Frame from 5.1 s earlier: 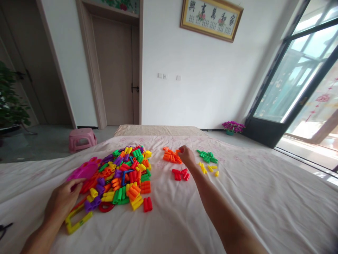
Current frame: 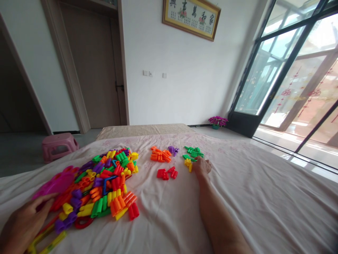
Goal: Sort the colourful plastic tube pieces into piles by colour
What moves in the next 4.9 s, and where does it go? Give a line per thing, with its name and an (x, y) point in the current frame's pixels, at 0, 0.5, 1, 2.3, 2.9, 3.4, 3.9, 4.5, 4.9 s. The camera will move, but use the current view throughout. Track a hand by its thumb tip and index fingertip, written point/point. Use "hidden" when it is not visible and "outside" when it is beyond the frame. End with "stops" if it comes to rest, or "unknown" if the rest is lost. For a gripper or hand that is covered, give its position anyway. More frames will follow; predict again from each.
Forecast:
orange tube piece: (129, 199) (129, 199) (129, 199) (129, 199) (129, 199) (127, 198) (158, 163) (161, 161) (161, 161)
yellow tube piece: hidden hidden hidden (152, 162) (173, 167) (190, 171) stops
right hand: (197, 162)/(196, 159) (185, 154)/(183, 156) (184, 157)/(183, 158) (156, 161)/(154, 161) (181, 164)/(178, 159) (128, 205)/(125, 193) (159, 166)/(158, 165) (140, 190)/(137, 187) (131, 222)/(133, 208)

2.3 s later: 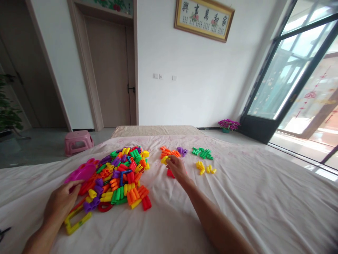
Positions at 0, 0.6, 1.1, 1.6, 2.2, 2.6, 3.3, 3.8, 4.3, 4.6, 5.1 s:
red double tube piece: (146, 202) (146, 202) (146, 202) (146, 202) (146, 202) (148, 200) (179, 170) (172, 173) (177, 172) stops
orange tube piece: (143, 192) (143, 192) (142, 190) (169, 161) (173, 160) stops
orange tube piece: (134, 195) (134, 195) (134, 195) (134, 195) (134, 195) (134, 195) (134, 195) (134, 195) (134, 197) (140, 195) (154, 174)
orange tube piece: (130, 198) (130, 198) (130, 198) (130, 198) (130, 198) (130, 198) (130, 198) (130, 198) (131, 199) (137, 196) (145, 175)
yellow tube piece: (165, 160) (184, 166) (200, 171) stops
right hand: (167, 160)/(165, 160) (191, 164)/(188, 160) (143, 197)/(139, 186) (170, 165)/(169, 164) (153, 185)/(151, 182) (145, 212)/(146, 200) (178, 162)/(175, 163) (170, 175)/(168, 172) (135, 206)/(130, 194) (141, 202)/(135, 192) (157, 177)/(153, 172)

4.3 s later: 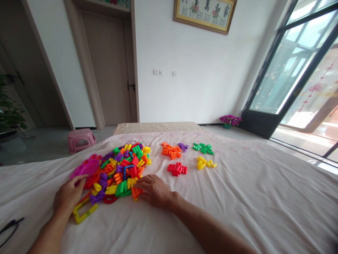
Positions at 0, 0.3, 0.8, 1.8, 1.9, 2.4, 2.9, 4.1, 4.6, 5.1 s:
orange tube piece: (137, 190) (142, 188) (155, 169) hidden hidden hidden hidden hidden hidden hidden
orange tube piece: (134, 192) (140, 190) (147, 170) (147, 170) (148, 172) (157, 162) (180, 155) hidden hidden hidden
yellow triple tube piece: (136, 198) (136, 198) (136, 198) (136, 198) (136, 198) (136, 198) (136, 198) (172, 159) (191, 167) (193, 166)
right hand: (138, 198)/(133, 187) (144, 194)/(138, 185) (158, 171)/(154, 167) (149, 174)/(145, 167) (149, 175)/(147, 169) (157, 166)/(158, 159) (183, 156)/(182, 151) (173, 163)/(172, 158) (190, 159)/(181, 155) (187, 156)/(187, 155)

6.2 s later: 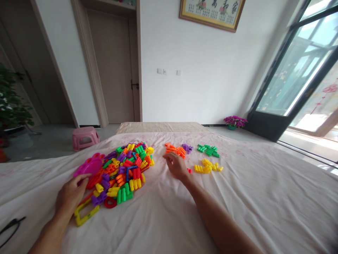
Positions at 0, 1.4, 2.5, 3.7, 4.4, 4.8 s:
yellow triple tube piece: (135, 184) (135, 184) (135, 184) (135, 184) (135, 184) (141, 192)
red tube piece: (136, 174) (178, 153) (181, 166) stops
right hand: (169, 160)/(163, 157) (185, 152)/(181, 148) (180, 157)/(180, 156) (173, 159)/(170, 157) (158, 172)/(156, 167) (138, 198)/(138, 184)

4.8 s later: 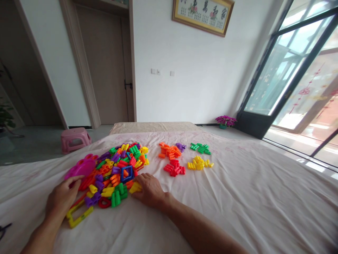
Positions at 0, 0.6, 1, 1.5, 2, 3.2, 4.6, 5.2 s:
yellow triple tube piece: (135, 188) (186, 151) hidden hidden hidden hidden hidden hidden
right hand: (133, 196)/(133, 183) (186, 152)/(184, 149) (191, 154)/(188, 149) (147, 166)/(145, 158) (152, 165)/(151, 158) (152, 157)/(148, 153) (195, 161)/(198, 156) (194, 165)/(190, 161)

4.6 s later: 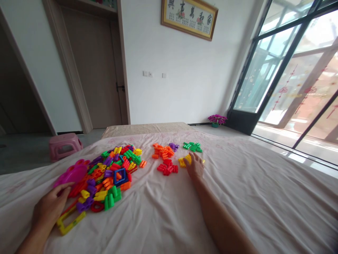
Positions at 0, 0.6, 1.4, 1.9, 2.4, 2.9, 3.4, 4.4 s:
small orange tube piece: (143, 164) (143, 164) (143, 164) (146, 159) (154, 154) stops
right hand: (187, 159)/(190, 154) (186, 163)/(182, 159) (150, 168)/(146, 162) (146, 161)/(146, 156) (155, 154)/(153, 150) (137, 172)/(131, 163) (136, 168)/(135, 167) (135, 167)/(134, 167)

